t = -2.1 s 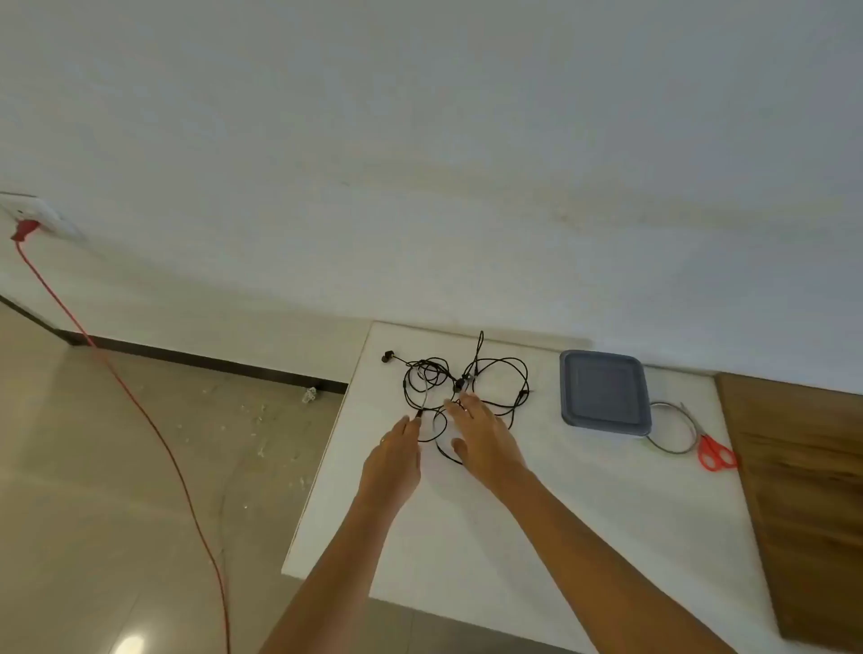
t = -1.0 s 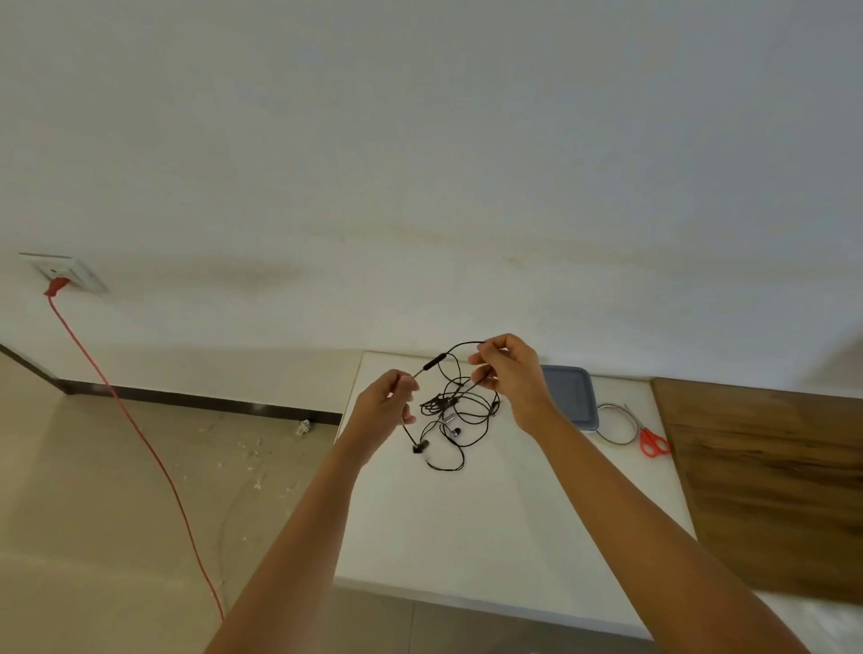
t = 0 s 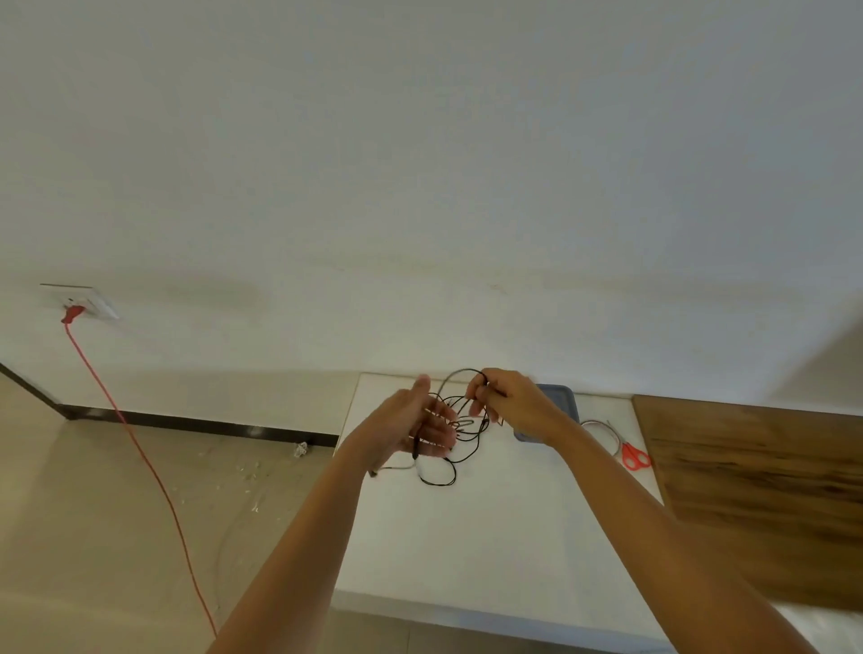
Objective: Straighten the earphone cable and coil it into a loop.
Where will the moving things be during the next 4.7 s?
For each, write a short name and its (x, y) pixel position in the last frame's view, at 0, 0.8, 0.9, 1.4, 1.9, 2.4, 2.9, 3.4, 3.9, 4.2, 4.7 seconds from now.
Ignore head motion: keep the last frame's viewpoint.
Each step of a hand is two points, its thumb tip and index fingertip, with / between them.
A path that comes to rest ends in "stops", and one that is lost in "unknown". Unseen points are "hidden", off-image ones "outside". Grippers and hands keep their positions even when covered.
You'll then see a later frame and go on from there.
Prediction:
black wired earphones with inline remote: (442, 409) (455, 419) (456, 425) (465, 414) (470, 407) (512, 441) (438, 501) (457, 460) (490, 472) (526, 468) (490, 476)
left hand: (429, 380)/(455, 420) (459, 371)/(461, 367) (456, 375)/(454, 369) (432, 349)/(438, 349) (389, 329)/(399, 330) (382, 342)/(389, 341) (436, 365)/(446, 366) (429, 356)/(438, 354) (427, 357)/(430, 356) (393, 363)/(379, 359) (450, 364)/(459, 384)
right hand: (486, 394)/(470, 402) (461, 398)/(460, 380) (457, 400)/(458, 383) (484, 443)/(482, 432) (531, 439)/(518, 447) (624, 493)/(621, 504) (483, 429)/(482, 410) (472, 422)/(466, 415) (482, 399)/(475, 406) (535, 369)/(525, 375) (461, 363)/(459, 373)

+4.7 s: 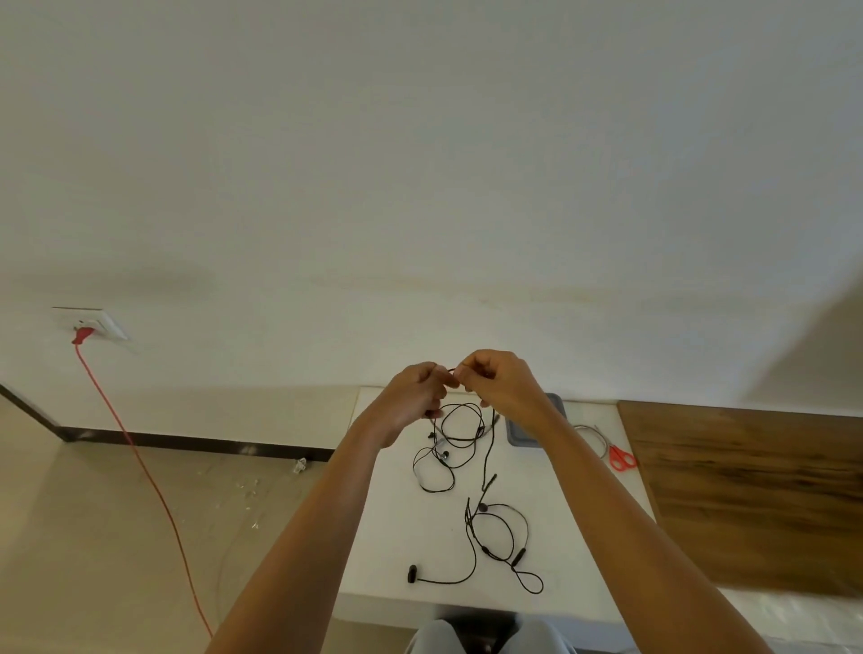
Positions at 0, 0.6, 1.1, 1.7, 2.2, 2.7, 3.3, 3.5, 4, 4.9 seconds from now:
black wired earphones with inline remote: (485, 472) (500, 456) (478, 457) (432, 468) (435, 391) (476, 425) (474, 433) (474, 440) (496, 452) (480, 453)
left hand: (447, 371)/(456, 389) (428, 367)/(431, 366) (440, 377)/(441, 396) (455, 382)/(457, 399) (354, 375)/(350, 395) (355, 442)/(346, 462) (453, 424)/(459, 437) (431, 432)/(436, 446) (457, 418)/(447, 433) (451, 416)/(446, 436)
right hand: (457, 370)/(456, 379) (460, 374)/(455, 385) (456, 381)/(449, 388) (449, 389)/(455, 378) (507, 396)/(504, 404) (533, 400)/(532, 409) (477, 434)/(479, 425) (487, 436)/(487, 441) (474, 427)/(482, 439) (463, 428)/(462, 445)

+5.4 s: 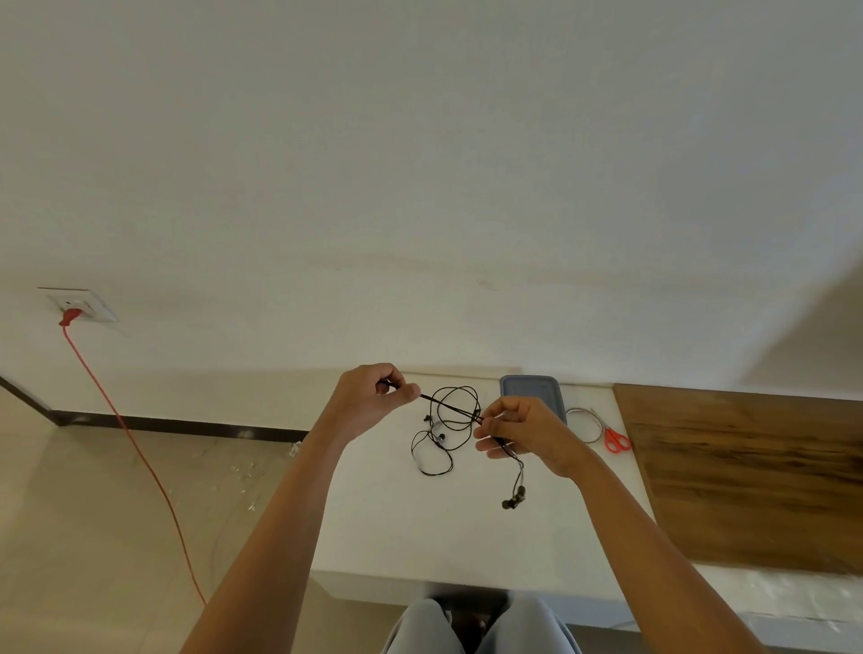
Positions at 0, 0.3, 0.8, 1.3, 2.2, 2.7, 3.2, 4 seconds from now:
black wired earphones with inline remote: (458, 411) (455, 407) (456, 412) (454, 412) (465, 419) (468, 416) (435, 415) (473, 396)
left hand: (415, 383)/(400, 396) (411, 380)/(396, 389) (399, 375)/(383, 385) (392, 377)/(377, 388) (406, 379)/(395, 385) (413, 369)/(404, 376) (429, 381)/(420, 388) (383, 382)/(378, 412)
right hand: (480, 423)/(481, 425) (487, 422)/(496, 444) (515, 445)/(512, 444) (524, 439)/(521, 437) (543, 461)/(544, 450) (539, 465)/(536, 461) (538, 487)/(540, 468) (582, 412)/(570, 402)

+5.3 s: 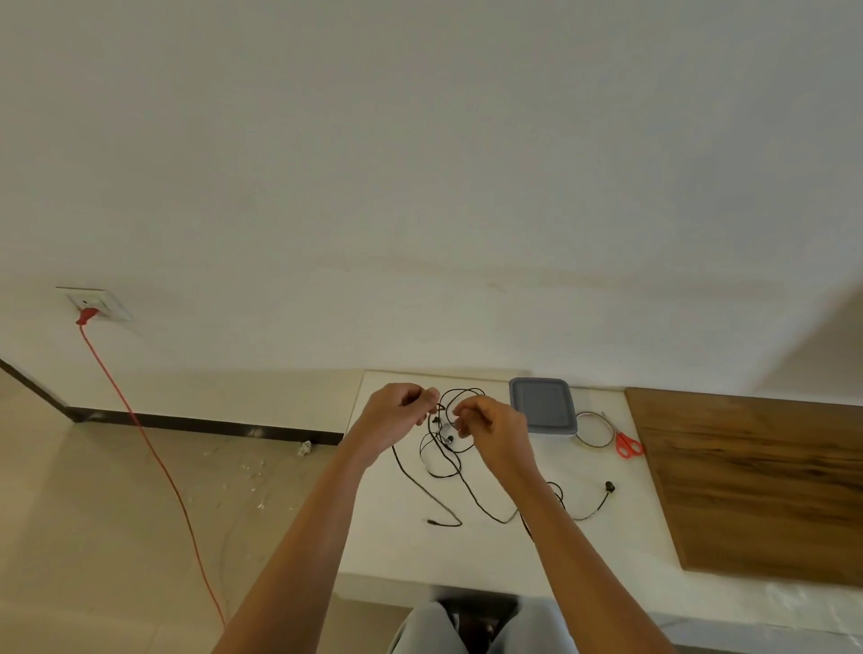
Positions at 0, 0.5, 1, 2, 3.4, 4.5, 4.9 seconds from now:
black wired earphones with inline remote: (461, 479) (506, 421) (508, 485) (446, 464) (485, 463) (472, 456) (453, 438)
left hand: (433, 385)/(431, 415) (426, 394)/(429, 423) (423, 391)/(423, 419) (426, 369)/(447, 381) (429, 375)/(454, 373) (441, 399)/(468, 401) (433, 383)/(457, 377)
right hand: (477, 413)/(462, 415) (506, 406)/(497, 405) (484, 445)/(478, 401) (451, 471)/(437, 486) (454, 425)/(444, 433) (468, 435)/(457, 452) (457, 451)/(451, 475)

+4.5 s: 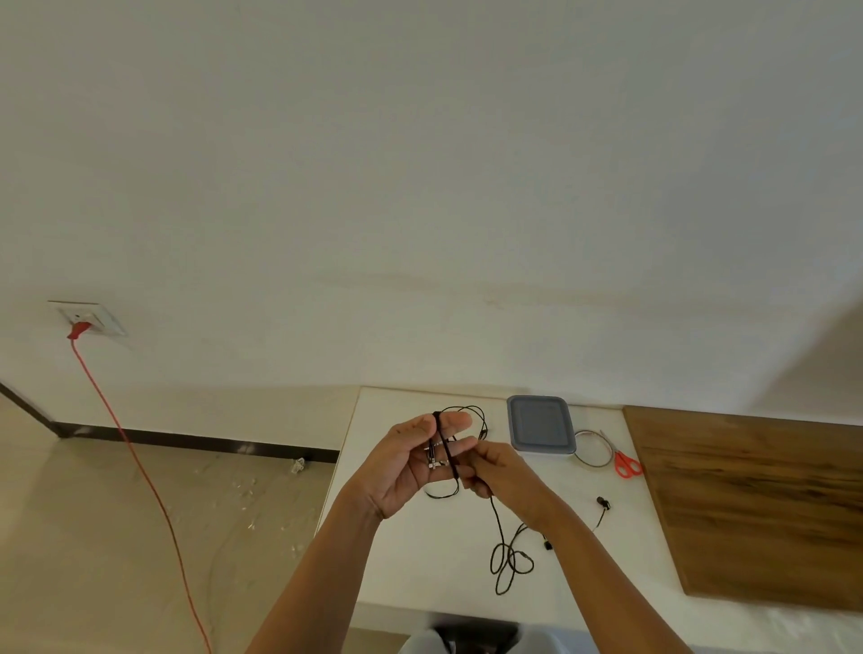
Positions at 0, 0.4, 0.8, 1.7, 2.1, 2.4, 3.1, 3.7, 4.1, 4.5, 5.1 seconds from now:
black wired earphones with inline remote: (472, 479) (452, 459) (462, 447) (429, 413) (430, 425) (423, 417) (456, 449) (453, 463) (442, 437) (445, 442) (459, 460)
left hand: (440, 419)/(468, 422) (432, 403)/(456, 397) (446, 418)/(470, 426) (391, 369)/(422, 368) (400, 382)/(425, 382) (398, 377)/(423, 373) (448, 437)/(469, 454) (452, 418)/(472, 437) (431, 397)/(454, 394) (435, 405)/(460, 403) (455, 430)/(479, 434)
right hand: (467, 456)/(456, 474) (456, 473)/(450, 498) (468, 419)/(463, 438) (473, 464)/(466, 472) (475, 457)/(465, 474) (477, 473)/(469, 475) (473, 407)/(478, 423) (465, 438)/(465, 462) (461, 483)/(456, 515) (487, 487)/(478, 488) (483, 465)/(487, 496)

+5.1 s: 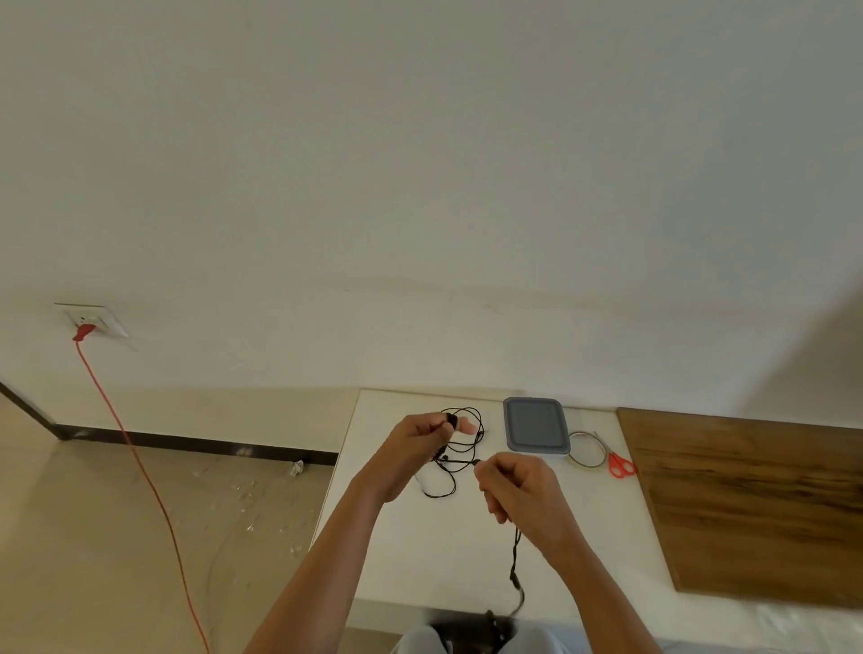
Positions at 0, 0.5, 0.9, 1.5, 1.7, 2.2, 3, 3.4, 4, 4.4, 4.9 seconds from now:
black wired earphones with inline remote: (456, 456) (470, 462) (457, 425) (467, 442) (467, 455) (466, 429) (471, 465) (472, 476) (475, 470) (474, 496) (481, 466)
left hand: (452, 427)/(475, 431) (470, 442)/(495, 455) (448, 387)/(476, 391) (468, 418)/(483, 439) (469, 432)/(491, 454) (458, 389)/(480, 402) (480, 443)/(500, 457) (476, 439)/(486, 463) (470, 446)/(479, 467) (469, 464)/(474, 487) (477, 443)/(487, 458)
right hand: (478, 459)/(482, 490) (492, 405)/(484, 410) (461, 454)/(450, 472) (483, 450)/(484, 461) (485, 428)/(487, 437) (463, 471)/(459, 495) (472, 442)/(480, 436) (473, 429)/(461, 430) (478, 438)/(472, 434) (472, 465)/(463, 458) (511, 441)/(507, 437)

